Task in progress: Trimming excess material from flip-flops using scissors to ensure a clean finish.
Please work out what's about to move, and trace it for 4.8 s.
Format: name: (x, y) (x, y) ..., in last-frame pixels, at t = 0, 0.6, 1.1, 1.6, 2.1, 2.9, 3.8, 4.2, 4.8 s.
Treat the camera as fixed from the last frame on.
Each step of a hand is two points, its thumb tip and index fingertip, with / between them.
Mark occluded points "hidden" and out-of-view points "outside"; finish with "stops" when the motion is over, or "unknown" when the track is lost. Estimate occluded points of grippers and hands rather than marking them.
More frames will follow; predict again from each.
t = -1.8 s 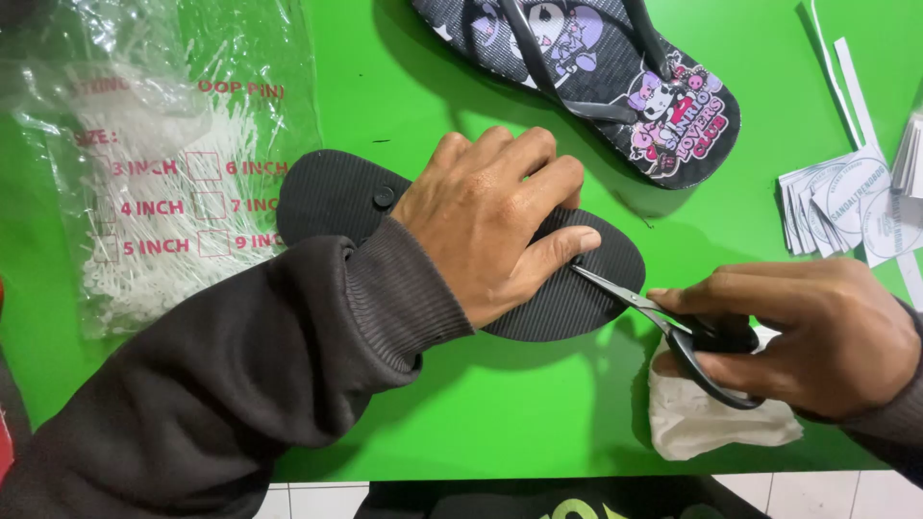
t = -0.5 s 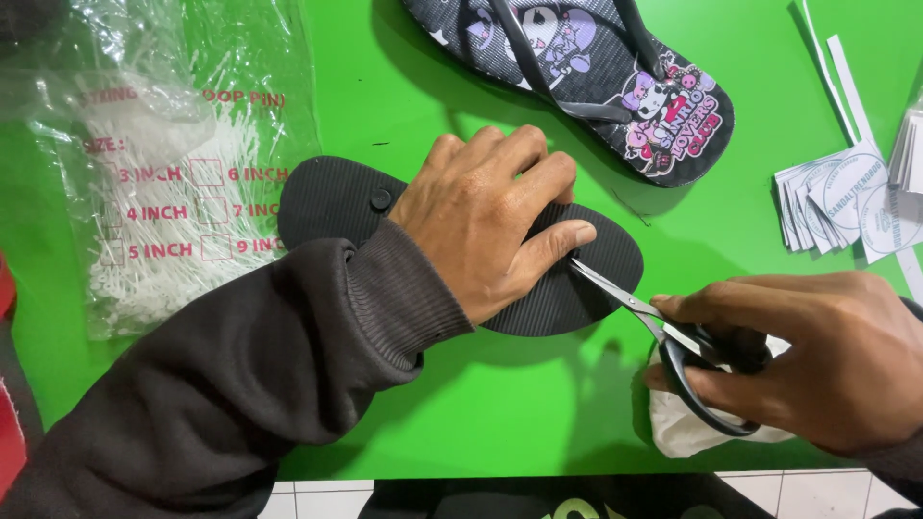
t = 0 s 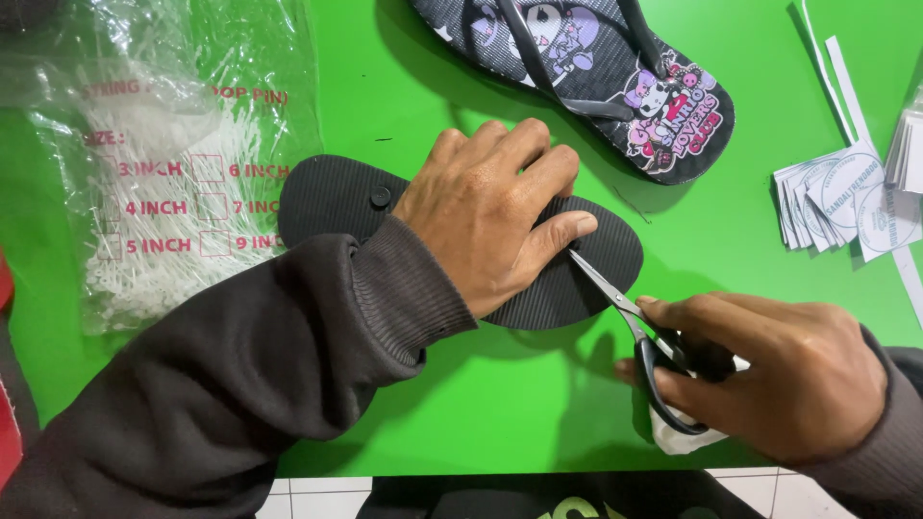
black flip-flop with ribbed sole: (461, 238) (461, 238) (464, 240) (469, 242) (512, 149) (447, 150) stops
black-handled scissors: (642, 320) (650, 309) (671, 281) (672, 276) (663, 333) (633, 261) (594, 244) stops
left hand: (598, 221)/(555, 182) (597, 217)/(555, 184) (589, 217)/(555, 184) (579, 255)/(583, 216) (605, 253)/(588, 269) (504, 225)/(487, 242) (503, 227)/(475, 241) stops
right hand: (643, 370)/(649, 314) (654, 339)/(657, 299) (673, 314)/(686, 266) (688, 305)/(685, 260) (688, 366)/(668, 311) (652, 295)/(646, 228) (618, 272)/(596, 207) (616, 268)/(598, 211) (627, 256)/(599, 205)

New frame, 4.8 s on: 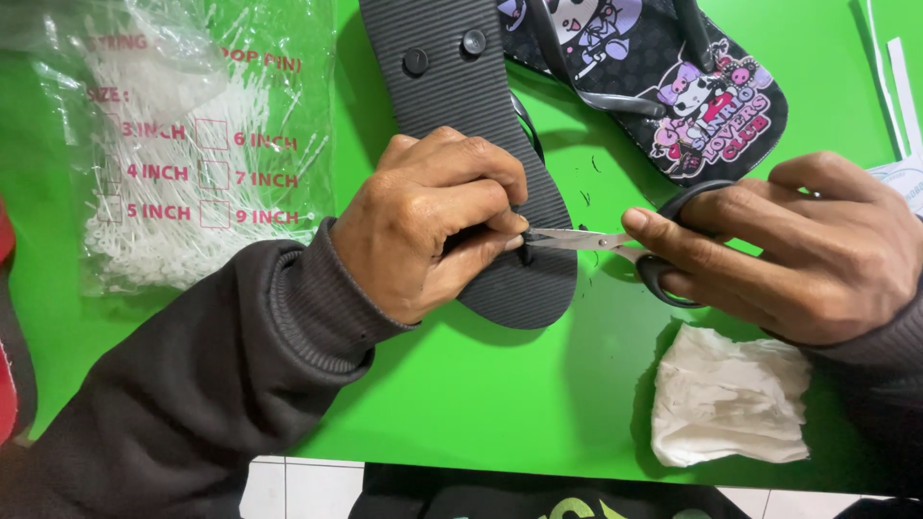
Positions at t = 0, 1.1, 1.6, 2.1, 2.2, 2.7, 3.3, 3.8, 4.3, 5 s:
right hand: (654, 263)/(629, 207) (634, 263)/(619, 204) (634, 256)/(620, 201) (658, 262)/(629, 198) (659, 255)/(631, 198) (642, 271)/(623, 201) (644, 266)/(624, 208) (645, 273)/(632, 209) (658, 265)/(639, 211) (639, 238)/(645, 199)

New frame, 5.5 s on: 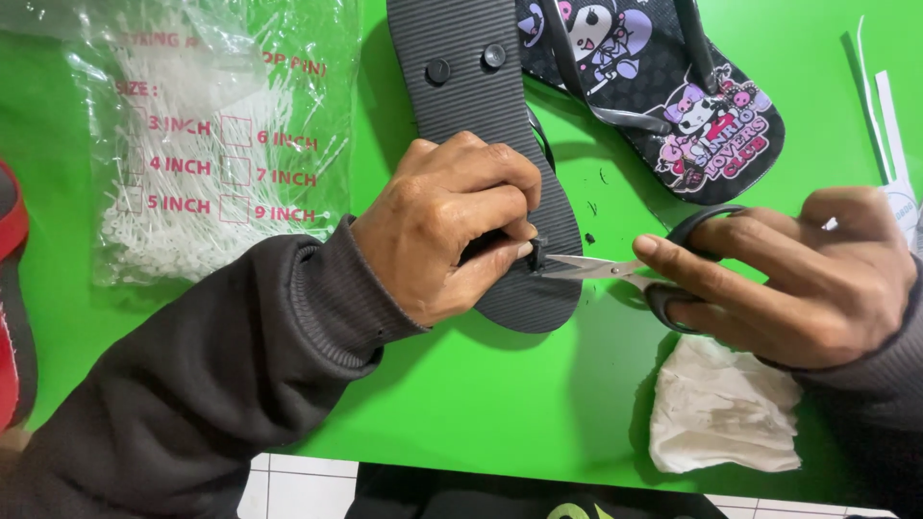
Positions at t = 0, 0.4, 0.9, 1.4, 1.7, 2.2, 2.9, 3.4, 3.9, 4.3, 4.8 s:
black-handled scissors: (632, 271) (624, 257) (623, 255) (624, 254) (625, 249) (625, 255) stops
right hand: (656, 288)/(640, 234) (648, 280)/(630, 223) (646, 251)/(636, 220) (639, 242)/(625, 221) (689, 221)/(631, 215) (663, 239)/(628, 221) (668, 241)/(638, 217) (648, 258)/(634, 217) (653, 262)/(635, 217) (654, 286)/(633, 236) (660, 259)/(639, 228)

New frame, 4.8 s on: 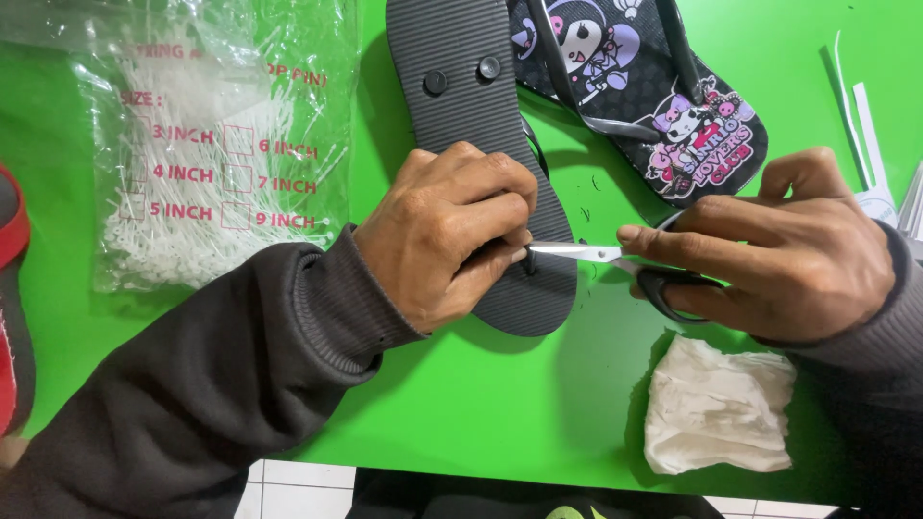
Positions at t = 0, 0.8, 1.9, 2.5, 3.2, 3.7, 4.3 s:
black-handled scissors: (622, 258) (625, 256) (625, 259) (630, 261) (619, 256) (618, 260) (675, 242)
left hand: (522, 238)/(510, 241) (520, 236)/(513, 240) (516, 243)/(513, 244) (520, 243)/(515, 243) (523, 235)/(517, 235) (518, 235)/(516, 238) (543, 269)/(533, 264)
right hand: (651, 263)/(629, 233) (661, 263)/(636, 218) (650, 277)/(640, 231) (647, 277)/(639, 218) (643, 249)/(624, 221) (645, 253)/(628, 225) (677, 257)/(684, 208)

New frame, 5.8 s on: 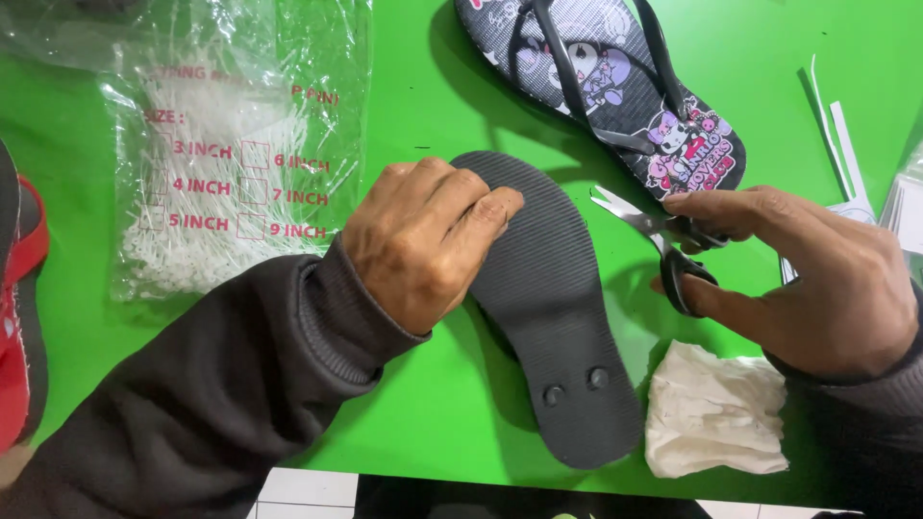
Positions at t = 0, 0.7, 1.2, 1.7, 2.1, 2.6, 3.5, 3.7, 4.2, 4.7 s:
black flip-flop with ribbed sole: (548, 306) (553, 309) (548, 309) (546, 307) (543, 307) (542, 307) (523, 318) stops
black-handled scissors: (658, 234) (613, 265) (615, 269) (601, 217) (589, 202) (584, 199) (579, 214) stops
left hand: (500, 198)/(510, 197) (499, 199)/(517, 205) (498, 178)/(498, 187) (493, 185)/(486, 178) (485, 194)/(474, 185) (485, 192)/(472, 186) (480, 195)/(473, 190) stops
right hand: (675, 273)/(679, 205) (648, 295)/(629, 242) (648, 295)/(627, 252) (616, 235)/(618, 184) (598, 222)/(596, 168) (600, 218)/(589, 165) (584, 237)/(589, 182) (586, 238)/(588, 186) (588, 241)/(591, 187) (583, 249)/(584, 186)

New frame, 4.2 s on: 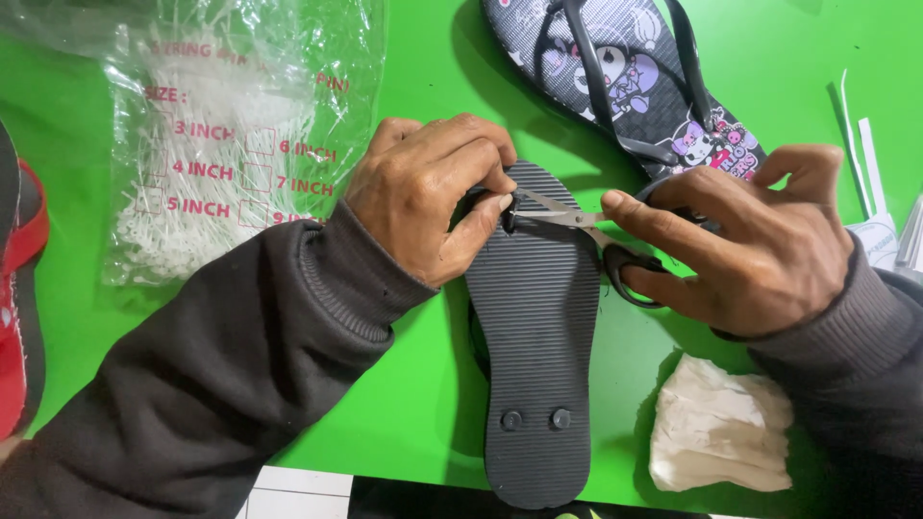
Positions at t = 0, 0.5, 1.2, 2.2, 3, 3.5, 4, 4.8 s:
black-handled scissors: (597, 222) (594, 225) (595, 225) (602, 219) (603, 207) (603, 213) (616, 206) (600, 218)
right hand: (605, 252)/(613, 197) (600, 260)/(606, 196) (602, 263)/(607, 200) (620, 247)/(613, 194) (629, 208)/(617, 185) (635, 237)/(617, 190) (636, 228)/(632, 183) (620, 245)/(616, 197)

